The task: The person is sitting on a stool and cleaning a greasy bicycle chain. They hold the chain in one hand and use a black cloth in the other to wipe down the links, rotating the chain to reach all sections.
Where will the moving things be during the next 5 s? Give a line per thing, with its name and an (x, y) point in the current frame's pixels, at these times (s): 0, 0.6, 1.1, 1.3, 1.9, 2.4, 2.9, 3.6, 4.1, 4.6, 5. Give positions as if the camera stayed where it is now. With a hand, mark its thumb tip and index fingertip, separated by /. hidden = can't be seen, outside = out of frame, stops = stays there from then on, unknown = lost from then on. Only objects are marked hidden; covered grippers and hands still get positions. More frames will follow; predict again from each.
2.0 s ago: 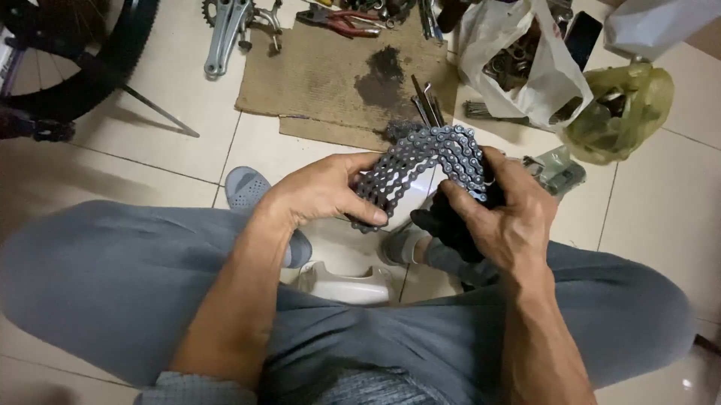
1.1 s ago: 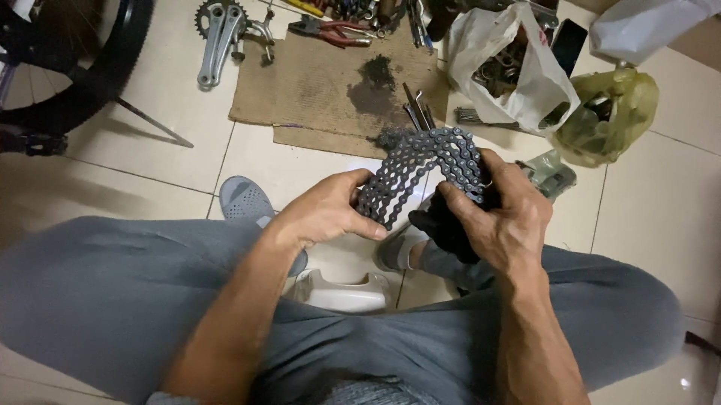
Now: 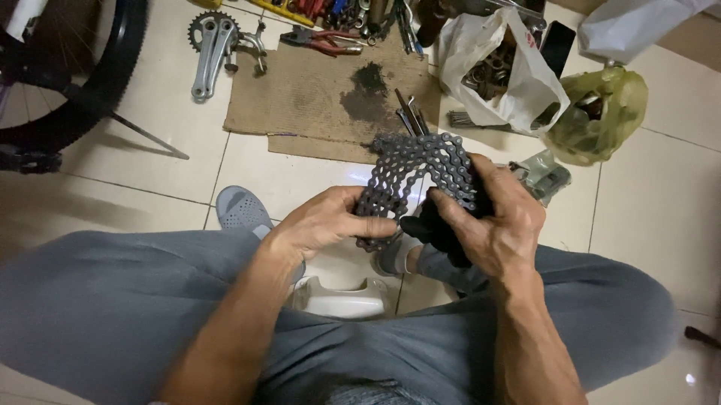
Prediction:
metal bicycle chain: (415, 164) (414, 170) (417, 166) (414, 165) (403, 170) (391, 176) (389, 169) (383, 174) (371, 180) (357, 165) (365, 149)
black cleaning cloth: (437, 231) (438, 231) (441, 230) (440, 230) (431, 236) (411, 249) (401, 246) (394, 246) (377, 266) (473, 217) (362, 185)
left hand: (402, 227)/(389, 216) (395, 198)/(392, 195) (399, 200)/(394, 189) (397, 201)/(396, 189) (400, 189)/(390, 182) (347, 137)/(375, 162) (364, 138)/(369, 153) (368, 140)/(369, 156) (332, 132)/(386, 135) (310, 122)/(377, 118) (337, 135)/(394, 140)
right hand: (435, 191)/(469, 155) (428, 191)/(456, 158) (439, 190)/(472, 153) (437, 190)/(473, 154) (427, 201)/(455, 167) (403, 212)/(433, 179) (399, 213)/(433, 176) (389, 215)/(422, 182) (389, 220)/(416, 178) (570, 154)/(525, 156) (369, 211)/(368, 181)

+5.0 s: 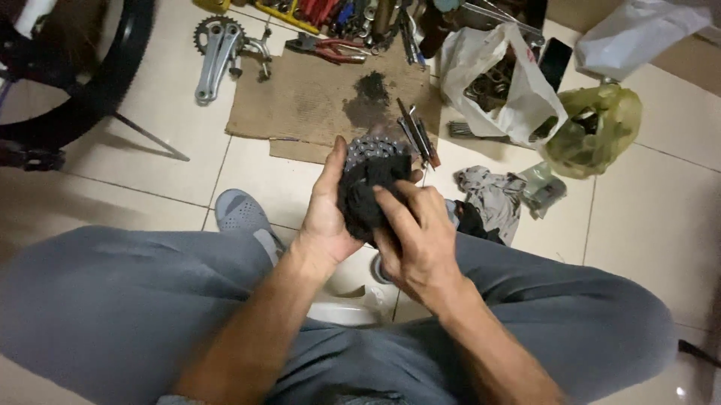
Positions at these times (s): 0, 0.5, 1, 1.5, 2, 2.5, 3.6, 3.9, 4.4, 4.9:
metal bicycle chain: (373, 158) (372, 141) (346, 175) (334, 173) (306, 137) (318, 148) (321, 139) (316, 133) (320, 128) (323, 146)
black cleaning cloth: (370, 194) (369, 166) (366, 138) (356, 134) (351, 150) (351, 140) (330, 201) (331, 195) (324, 174) (340, 145)
left hand: (346, 143)/(402, 150) (342, 122)/(384, 133) (328, 106)/(381, 117) (310, 95)/(364, 97) (274, 95)/(322, 79) (294, 119)/(325, 79) (278, 115)/(319, 83) (270, 109)/(319, 81) (273, 123)/(323, 92) (298, 121)/(342, 106)
right hand: (376, 219)/(376, 190) (370, 170)/(382, 151) (378, 137)/(388, 102) (370, 134)/(377, 102) (373, 150)/(384, 116) (343, 136)/(356, 117) (325, 215)/(327, 198) (332, 213)/(338, 191) (329, 186)/(328, 164) (353, 158)/(354, 126)

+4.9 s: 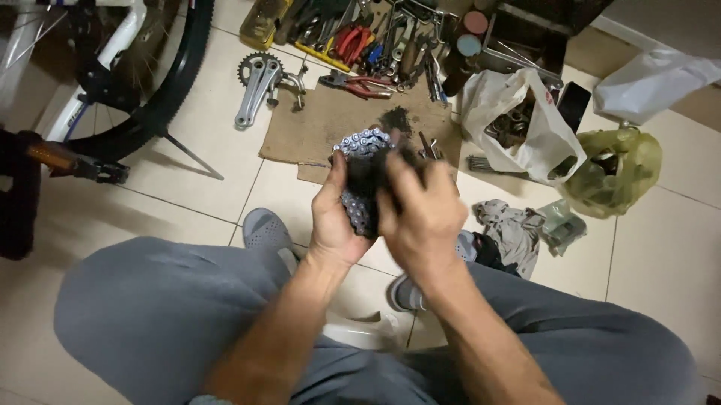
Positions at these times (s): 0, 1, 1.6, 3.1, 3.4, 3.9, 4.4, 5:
metal bicycle chain: (359, 174) (341, 164) (345, 169) (355, 174) (368, 169) (368, 178) (368, 186) (373, 173)
black cleaning cloth: (374, 174) (428, 205) (419, 207) (417, 207) (359, 224) (358, 185) (440, 201) (416, 226)
left hand: (340, 152)/(378, 140) (284, 137)/(334, 124) (295, 134)/(351, 119) (325, 142)/(367, 129) (326, 138)/(383, 143) (373, 178)/(392, 177) (363, 167)/(377, 159) (368, 158)/(345, 139)
right hand: (384, 186)/(388, 159) (437, 176)/(446, 176) (398, 198)/(417, 179) (420, 184)/(432, 174) (354, 242)/(370, 212) (362, 200)/(369, 172) (462, 156)/(460, 156) (393, 242)/(411, 199)

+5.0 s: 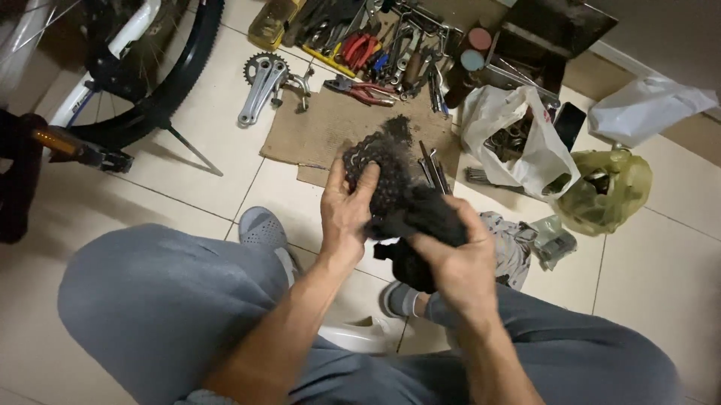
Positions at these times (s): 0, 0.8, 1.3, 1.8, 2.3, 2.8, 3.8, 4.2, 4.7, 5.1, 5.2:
metal bicycle chain: (380, 177) (381, 175) (360, 192) (359, 195) (359, 224) (360, 221) (360, 204) (353, 190) (306, 153) (272, 157) (267, 154)
black cleaning cloth: (419, 231) (367, 230) (397, 270) (394, 233) (382, 200) (385, 189) (398, 189) (402, 223) (370, 248) (342, 273) (337, 256)
left hand: (377, 161)/(353, 142) (364, 159)/(394, 192) (339, 150)/(387, 153) (348, 163)/(375, 141) (363, 164)/(390, 162) (364, 170)/(387, 164) (349, 169)/(372, 145) (341, 163)/(359, 146) (266, 120)/(318, 95) (238, 121)/(276, 101) (235, 119)/(274, 102)
right hand: (396, 245)/(416, 204) (373, 239)/(382, 208) (393, 283)/(399, 240) (378, 238)/(396, 208) (389, 205)/(399, 181) (386, 184)/(394, 165) (395, 183)/(410, 167) (392, 218)/(409, 195) (364, 232)/(368, 229) (342, 302)/(322, 276) (343, 271)/(330, 248)

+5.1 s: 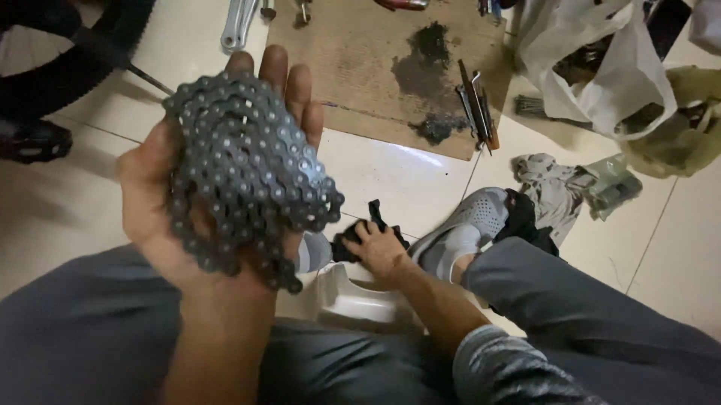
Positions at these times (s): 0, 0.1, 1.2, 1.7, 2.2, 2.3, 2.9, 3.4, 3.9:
metal bicycle chain: (248, 174) (239, 166) (208, 203) (220, 228) (258, 178) (257, 174) (275, 148) (256, 153) (281, 178)
black cleaning cloth: (363, 236) (357, 216) (309, 156) (385, 180) (388, 178) (400, 157) (360, 191) (345, 155) (412, 213)
left hand: (166, 132)/(244, 61) (162, 125)/(243, 59) (133, 361)/(179, 279) (139, 361)/(171, 311) (119, 347)/(184, 261) (129, 326)/(194, 242) (221, 112)/(274, 59) (197, 125)/(244, 68) (230, 151)/(275, 85)
right hand: (364, 269)/(340, 239) (364, 233)/(349, 207) (306, 172)/(296, 138) (387, 186)/(390, 161) (403, 201)/(393, 178) (408, 188)/(397, 167) (371, 220)/(359, 194) (356, 187)/(339, 162) (431, 219)/(415, 199)

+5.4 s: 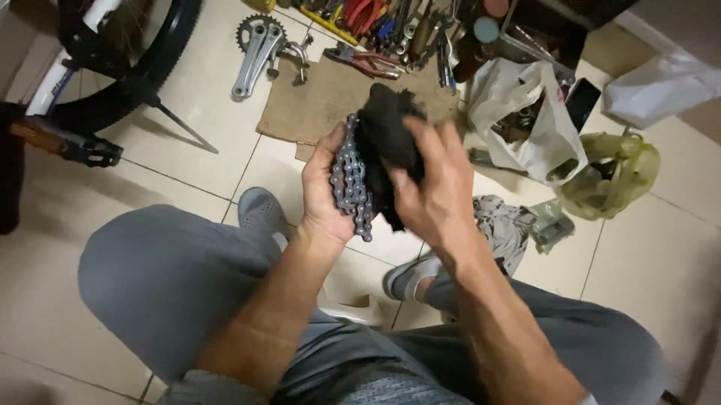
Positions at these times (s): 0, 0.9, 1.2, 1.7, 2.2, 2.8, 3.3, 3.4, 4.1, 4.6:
metal bicycle chain: (350, 180) (362, 182) (365, 191) (387, 128) (358, 192) (381, 142) (386, 131) (365, 180) (358, 143) (356, 143)
black cleaning cloth: (389, 141) (400, 140) (396, 160) (367, 174) (392, 156) (371, 195) (373, 186) (396, 146) (440, 192) (390, 232)
left hand: (345, 127)/(372, 117) (366, 115)/(397, 111) (366, 118)/(396, 118) (354, 106)/(391, 98) (358, 110)/(399, 98) (353, 119)/(393, 96) (354, 116)/(399, 111) (362, 117)/(402, 115) (311, 98)/(365, 66) (310, 101)/(362, 63)
right hand: (392, 172)/(399, 127) (382, 172)/(415, 113) (386, 196)/(405, 150) (377, 210)/(384, 166) (381, 195)/(407, 132) (381, 213)/(376, 170) (383, 203)/(383, 155) (400, 160)/(410, 113) (439, 182)/(450, 121) (353, 242)/(403, 191)

